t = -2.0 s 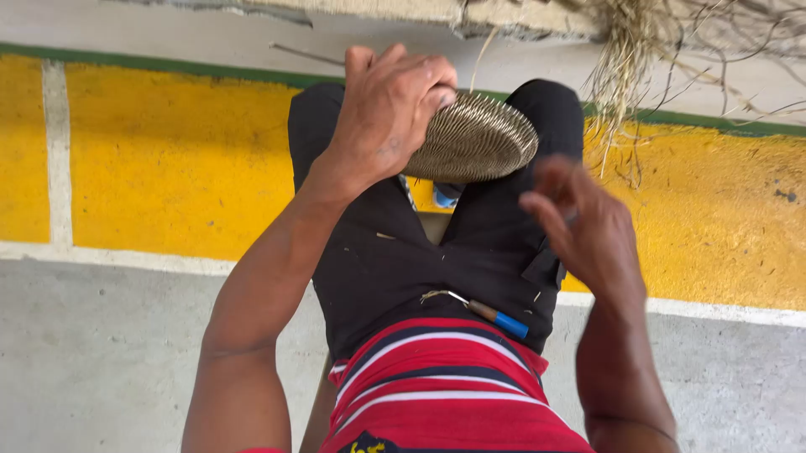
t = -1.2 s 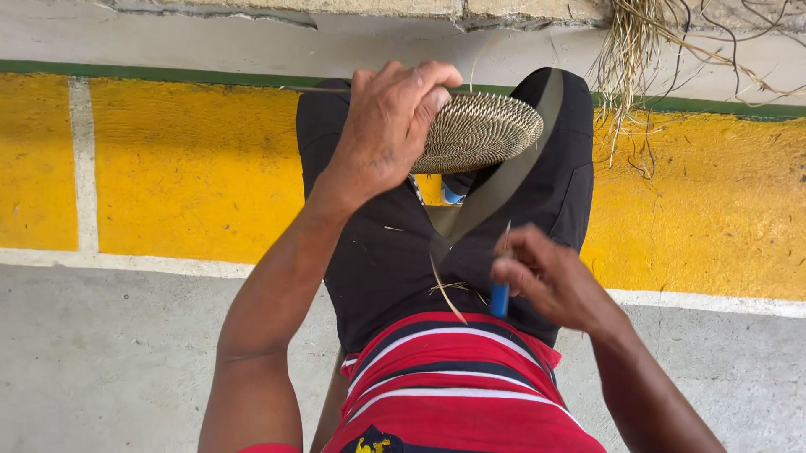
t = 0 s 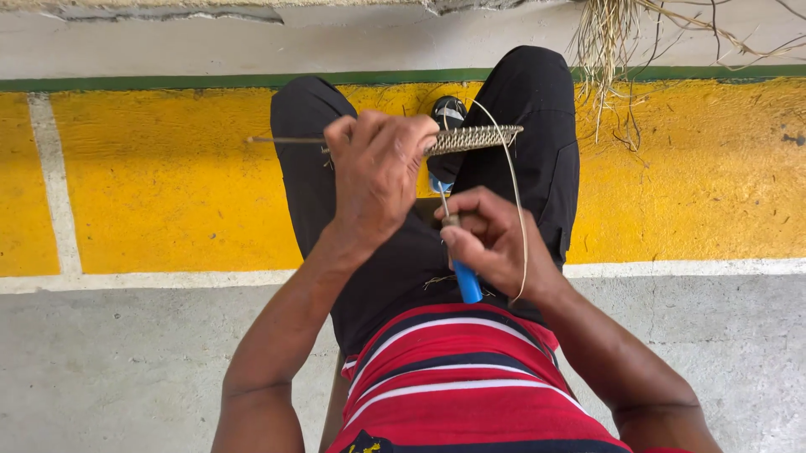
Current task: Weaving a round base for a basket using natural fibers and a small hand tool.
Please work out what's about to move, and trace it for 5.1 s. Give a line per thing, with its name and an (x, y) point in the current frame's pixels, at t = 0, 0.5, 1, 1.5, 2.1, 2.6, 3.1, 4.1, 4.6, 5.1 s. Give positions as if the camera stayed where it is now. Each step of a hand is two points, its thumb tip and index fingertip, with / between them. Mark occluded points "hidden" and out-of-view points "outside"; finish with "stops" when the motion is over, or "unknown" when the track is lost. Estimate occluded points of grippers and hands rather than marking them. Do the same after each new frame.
round woven basket base: (443, 141) (433, 152) (414, 173) (406, 186) (405, 183) (412, 182) (423, 175) (433, 136) stops
blue-handled awl: (461, 262) (489, 282) (511, 297) stops
thin weaving fiber strand: (516, 195) (522, 208) (555, 234) (552, 228) (547, 221) (557, 230) (549, 210) (533, 76) (515, 60) (673, 129)
left hand: (434, 140)/(433, 127) (419, 181)/(418, 166) (422, 207)/(415, 190) (385, 221)/(376, 199) (423, 217)/(397, 195) (431, 218)/(407, 205) (430, 192)/(432, 175) (431, 112)/(460, 93) (440, 111)/(465, 88) (447, 107)/(470, 85)
right hand: (455, 233)/(448, 213) (483, 291)/(490, 264) (465, 202)/(466, 186) (478, 220)/(453, 206) (479, 211)/(455, 200) (474, 208)/(462, 197) (466, 183)/(475, 134) outside (468, 136)/(478, 132) (472, 129)/(484, 126)

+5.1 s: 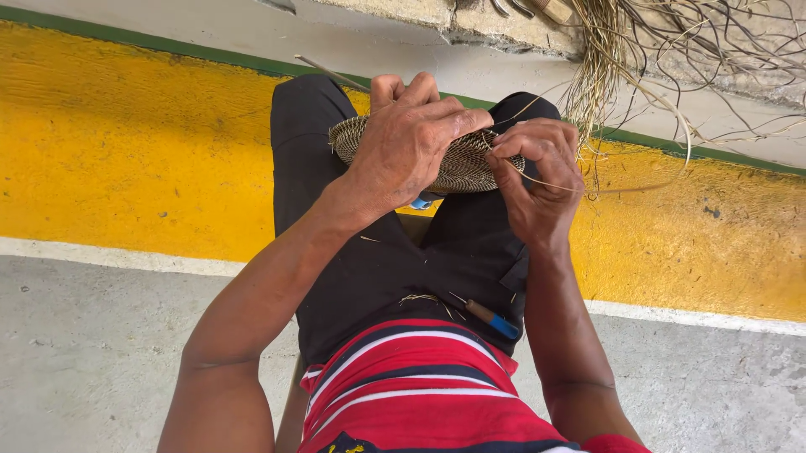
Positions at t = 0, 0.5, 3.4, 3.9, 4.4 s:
round woven basket base: (446, 157) (446, 158) (463, 157) stops
thin weaving fiber strand: (655, 184) (661, 171) (530, 43) (597, 60) (493, 259)
right hand: (482, 155)/(496, 154) (488, 146)/(498, 145) (539, 8)/outside (494, 146)/(505, 139) (499, 126)/(492, 114)

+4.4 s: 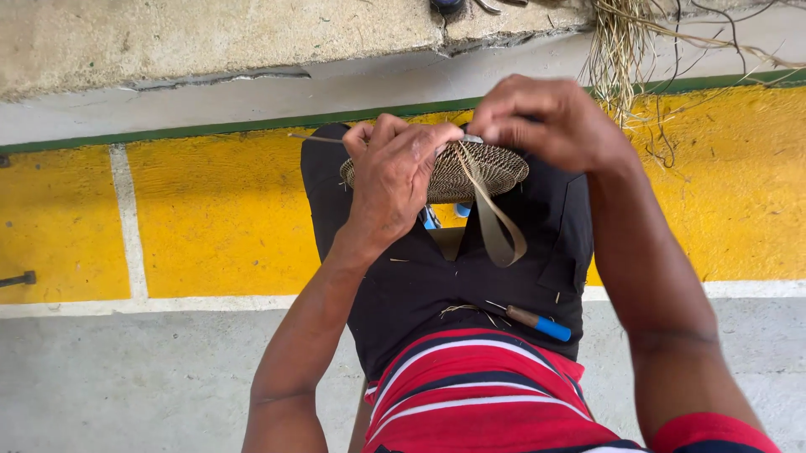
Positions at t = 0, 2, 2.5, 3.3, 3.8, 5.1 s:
thin weaving fiber strand: (508, 258) hidden hidden (531, 62) (502, 251) hidden
left hand: (439, 149)/(457, 130) (436, 136)/(452, 126) (423, 137)/(441, 124) (426, 134)/(442, 119) (432, 155)/(448, 138) (431, 143)/(438, 121)

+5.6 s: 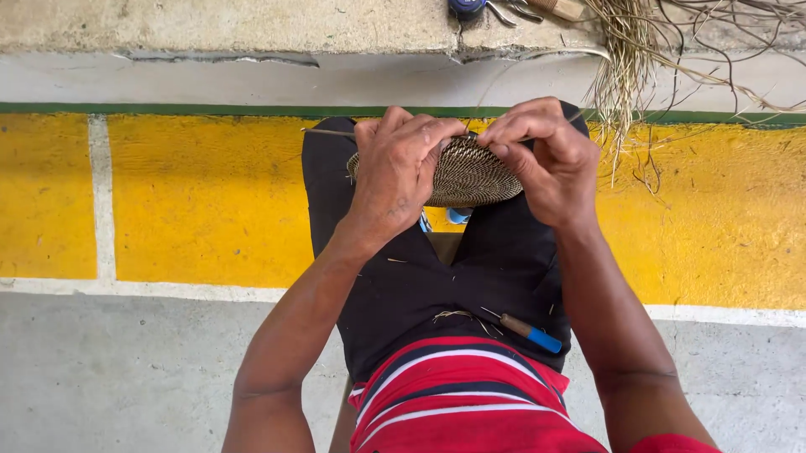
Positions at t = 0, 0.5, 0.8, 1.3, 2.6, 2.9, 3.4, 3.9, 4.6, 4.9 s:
round woven basket base: (451, 170) (449, 176) (449, 179) (452, 184) (455, 176) (449, 177) (448, 182) (449, 197) (450, 205) (459, 195)
thin weaving fiber strand: (567, 52) (561, 63) (553, 179) (524, 274) hidden (457, 83) (529, 76) (516, 246) (459, 203) (427, 148)
left hand: (446, 145)/(462, 129) (446, 150)/(462, 129) (450, 151)/(467, 131) (445, 180)/(467, 158) (439, 156)/(438, 135) (437, 161)/(454, 142) (439, 161)/(455, 142) (435, 191)/(456, 161) (439, 200)/(456, 171) (439, 196)/(458, 171)
right hand: (495, 149)/(509, 127) (480, 149)/(488, 145) (465, 159)/(469, 148) (463, 162)/(450, 154) unknown

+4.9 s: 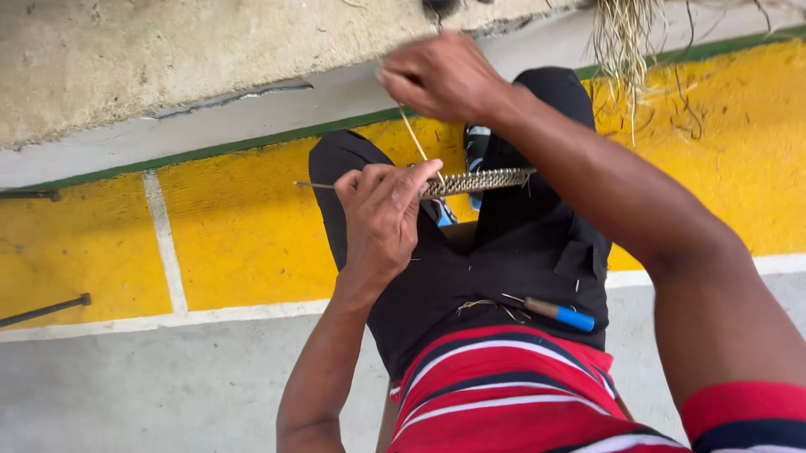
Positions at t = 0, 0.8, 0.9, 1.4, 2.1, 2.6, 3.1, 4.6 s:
round woven basket base: (443, 184) (426, 201) (425, 205) (436, 220) (428, 220) (426, 216) (421, 217) (434, 206)
thin weaving fiber strand: (413, 136) (408, 121) (409, 124) (453, 204) (399, 155) (402, 152) (406, 150) (442, 177)
left hand: (424, 188)/(436, 160) (385, 213)/(382, 199) (390, 220)/(389, 207) (416, 273)/(412, 249) (417, 264)/(396, 252) (423, 250)/(395, 241) (429, 246)/(394, 235) (447, 230)/(439, 213)
right hand: (391, 81)/(423, 92) (471, 215)/(459, 180) (475, 222)/(463, 197) (496, 252)/(483, 240) (483, 256)/(452, 239) (475, 250)/(444, 232) (479, 244)/(444, 230) (478, 224)/(486, 205)

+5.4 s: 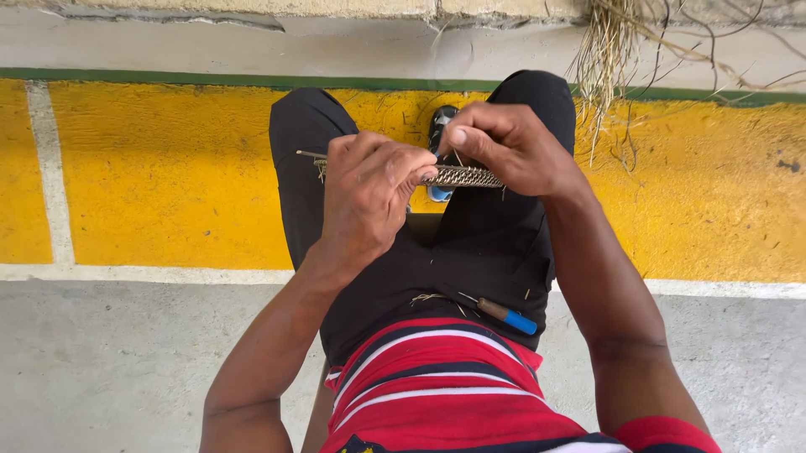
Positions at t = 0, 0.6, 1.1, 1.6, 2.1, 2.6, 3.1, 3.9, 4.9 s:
round woven basket base: (431, 175) (430, 161) (425, 158) (424, 162) (425, 170) (430, 160) (430, 154) stops
thin weaving fiber strand: (456, 156) (541, 140) (526, 160) (568, 89) (493, 202) (536, 90) (490, 63) (557, 28) (471, 52)
left hand: (436, 177)/(431, 161) (425, 138)/(470, 118) (426, 132)/(468, 114) (424, 138)/(468, 121) (429, 144)/(478, 137) (441, 133)/(474, 113) (441, 124)/(453, 111) (439, 121)/(464, 106) (439, 133)/(468, 120)
right hand: (457, 137)/(452, 151) (684, 142)/(685, 137) (489, 151)/(498, 150) (489, 146)/(485, 137) (516, 49)/(504, 54) (487, 69)/(485, 91) outside/(543, 1) (489, 134)/(501, 130) (541, 7)/outside

